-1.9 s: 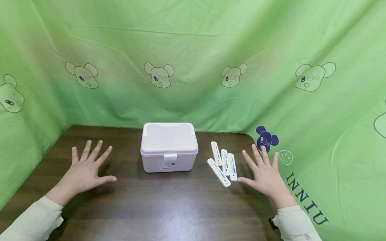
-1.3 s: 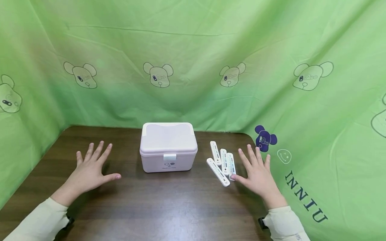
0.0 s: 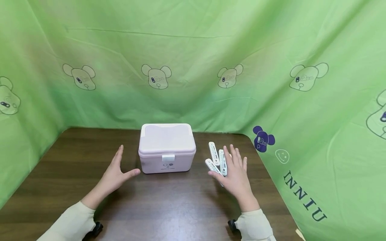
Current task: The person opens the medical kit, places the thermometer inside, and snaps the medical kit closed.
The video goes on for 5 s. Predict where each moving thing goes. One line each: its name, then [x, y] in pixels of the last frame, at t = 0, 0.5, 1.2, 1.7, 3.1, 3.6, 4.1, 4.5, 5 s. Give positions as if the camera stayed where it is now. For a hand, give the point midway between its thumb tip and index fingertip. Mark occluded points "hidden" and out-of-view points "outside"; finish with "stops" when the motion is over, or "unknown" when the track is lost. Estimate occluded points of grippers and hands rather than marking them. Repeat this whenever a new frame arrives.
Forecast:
left hand: [140, 157] [146, 154] [154, 153] [158, 153] [160, 152] stops
right hand: [227, 159] [218, 159] [202, 161] [188, 162] [178, 158] [178, 159] stops

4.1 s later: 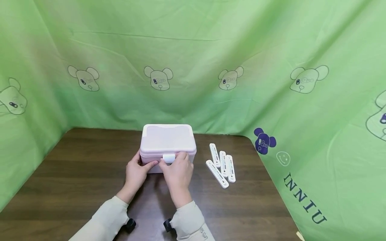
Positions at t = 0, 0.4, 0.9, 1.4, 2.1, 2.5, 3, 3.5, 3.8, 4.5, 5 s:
left hand: [160, 153] [161, 154] [162, 154] [162, 155] [162, 156] [156, 153] [156, 149] [157, 148] [157, 148] [157, 146] [155, 136]
right hand: [178, 160] [179, 160] [179, 162] [178, 165] [179, 166] [189, 168] [205, 158] [204, 151] [204, 150] [206, 148] [208, 136]

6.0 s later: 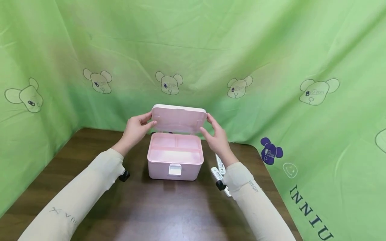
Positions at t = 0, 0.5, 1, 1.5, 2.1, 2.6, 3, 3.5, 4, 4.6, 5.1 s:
left hand: [165, 116] [166, 113] [167, 124] [166, 125] [167, 129] [167, 132] [166, 133] [167, 133] [167, 136] [169, 160] [170, 159]
right hand: [214, 120] [211, 119] [208, 126] [208, 128] [208, 132] [209, 134] [209, 134] [209, 135] [209, 136] [209, 136] [222, 136]

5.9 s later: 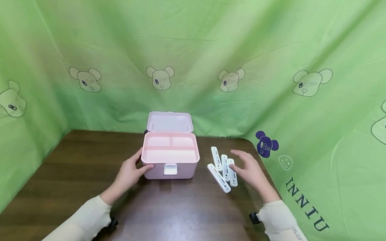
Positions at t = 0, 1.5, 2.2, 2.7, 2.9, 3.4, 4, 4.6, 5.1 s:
thermometer in white case: [232, 173] [232, 173] [232, 172] [235, 171] [238, 171] [242, 165] [231, 157] [218, 153] [204, 153]
right hand: [241, 158] [245, 179] [244, 182] [247, 183] [252, 182] [261, 175] [253, 163] [242, 157] [228, 154]

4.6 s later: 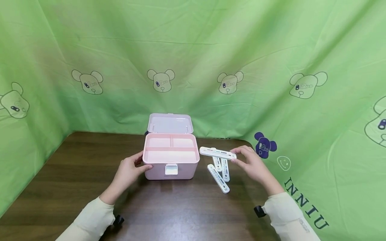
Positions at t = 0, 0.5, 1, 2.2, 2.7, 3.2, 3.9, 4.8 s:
thermometer in white case: [218, 153] [204, 154] [197, 154] [177, 156] [169, 156] [163, 156] stops
right hand: [241, 157] [227, 154] [218, 152] [200, 154] [193, 153] [187, 153] [187, 157] [189, 157]

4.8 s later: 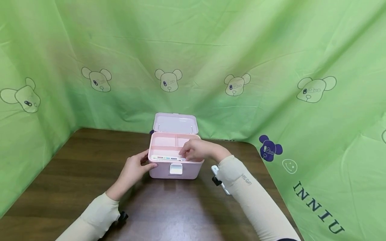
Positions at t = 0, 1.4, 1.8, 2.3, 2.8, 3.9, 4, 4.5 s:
right hand: [194, 158] [236, 164] [243, 171] [242, 182] [239, 187] [240, 188] [240, 186] [244, 181]

